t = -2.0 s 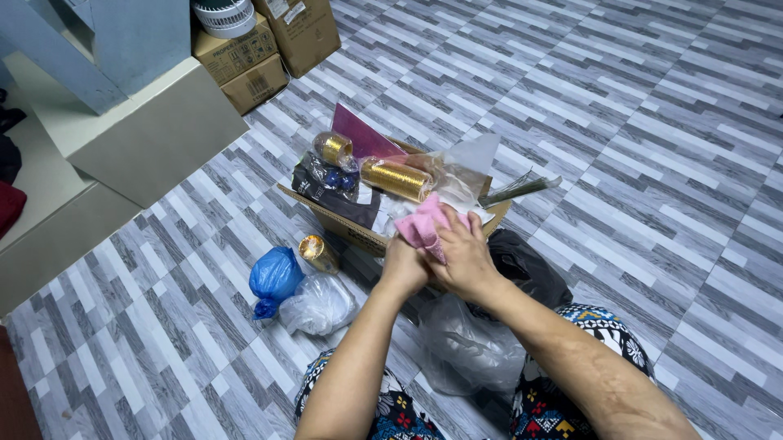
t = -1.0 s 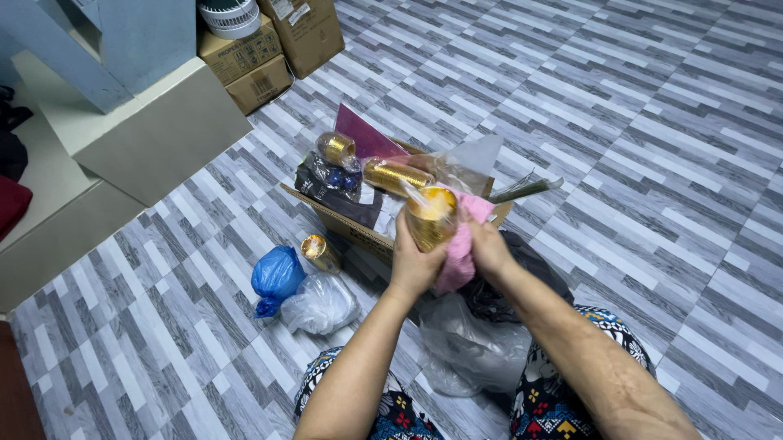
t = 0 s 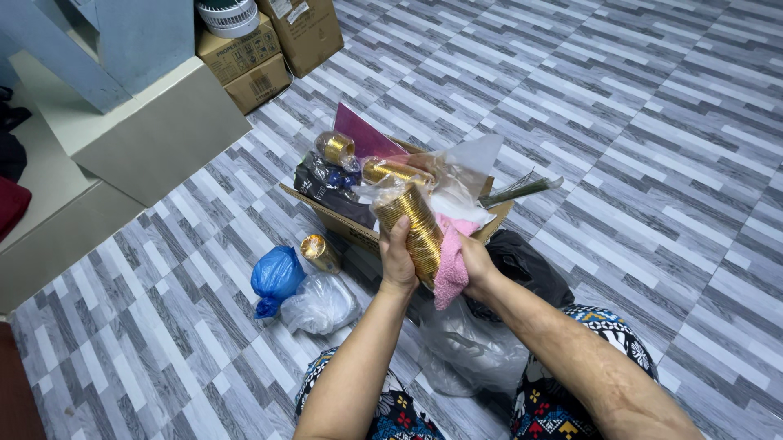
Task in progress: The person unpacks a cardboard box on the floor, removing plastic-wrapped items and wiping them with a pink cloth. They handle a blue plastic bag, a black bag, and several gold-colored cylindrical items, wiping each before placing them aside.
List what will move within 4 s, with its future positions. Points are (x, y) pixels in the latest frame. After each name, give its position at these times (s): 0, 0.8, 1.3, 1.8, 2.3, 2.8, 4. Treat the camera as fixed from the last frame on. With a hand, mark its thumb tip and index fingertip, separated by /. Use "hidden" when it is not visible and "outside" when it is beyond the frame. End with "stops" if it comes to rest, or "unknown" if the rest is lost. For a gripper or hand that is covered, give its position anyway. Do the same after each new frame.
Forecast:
pink cloth: (451, 259) (466, 238) (472, 228) (469, 230) (468, 224) (472, 249) (449, 243)
plastic-wrapped gold cylinder: (411, 230) (423, 213) (427, 213) (429, 215) (407, 217) (419, 230) (314, 225)
left hand: (404, 219)/(406, 199) (410, 229)/(358, 198) (362, 209)/(367, 205) (402, 215)/(404, 209) (430, 236)/(411, 221) (430, 252)/(416, 232) (324, 227)/(279, 198)
right hand: (451, 226)/(429, 227) (471, 206)/(451, 203) (482, 199)/(462, 201) (479, 201)/(459, 201) (475, 213)/(479, 194) (450, 220)/(454, 219) (435, 237)/(437, 198)

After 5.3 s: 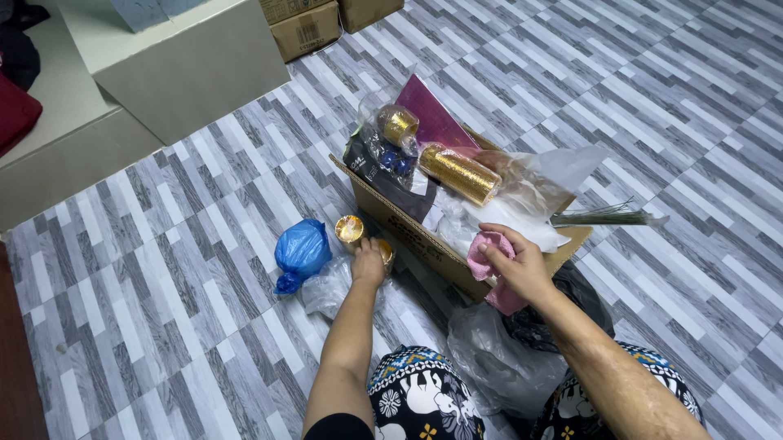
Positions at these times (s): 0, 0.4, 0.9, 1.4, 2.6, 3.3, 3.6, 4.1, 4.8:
pink cloth: (492, 264) (502, 262) (548, 246) (568, 233) (560, 244) (584, 232) (572, 236) (468, 282) (513, 259)
plastic-wrapped gold cylinder: (460, 174) (460, 174) (460, 174) (439, 176) (474, 202) (488, 261) (479, 264) (473, 260) (499, 298)
left hand: (381, 262)/(371, 234) (383, 268)/(371, 234) (442, 194)/(449, 175) (467, 197)/(479, 180) (487, 199)/(455, 157) (461, 211)/(480, 215) (450, 209)/(480, 218) (446, 213)/(494, 226) (497, 248)/(492, 228)
right hand: (483, 249)/(480, 229) (496, 243)/(495, 225) (556, 239)/(550, 212) (574, 226)/(569, 219) (592, 222)/(579, 220) (661, 214)/(602, 192) (648, 212)/(585, 190) (474, 304)/(466, 265) (530, 247)/(526, 215)

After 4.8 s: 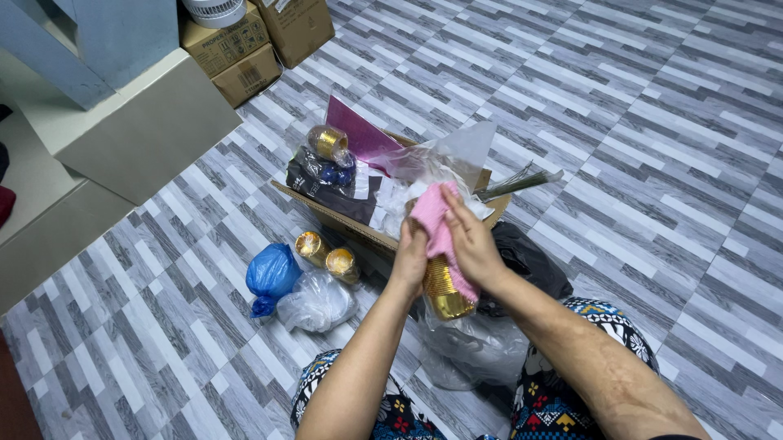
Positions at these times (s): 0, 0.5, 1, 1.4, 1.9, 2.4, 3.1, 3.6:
pink cloth: (438, 230) (446, 230) (446, 229) (462, 207) (424, 233) (407, 243) (448, 251) (442, 247)
plastic-wrapped gold cylinder: (440, 269) (440, 277) (442, 279) (448, 271) (395, 235) (380, 221) (398, 228) (390, 223)
left hand: (426, 224)/(425, 209) (466, 263)/(438, 217) (464, 266)/(430, 215) (463, 243)/(446, 214) (385, 208)/(376, 197) (359, 209)/(365, 200) (369, 223)/(371, 198) (358, 204)/(379, 193)
right hand: (449, 215)/(441, 189) (453, 214)/(450, 214) (450, 217)/(453, 210) (479, 198)/(461, 194) (430, 238)/(422, 220) (418, 251)/(416, 220) (447, 223)/(411, 235) (440, 230)/(427, 231)

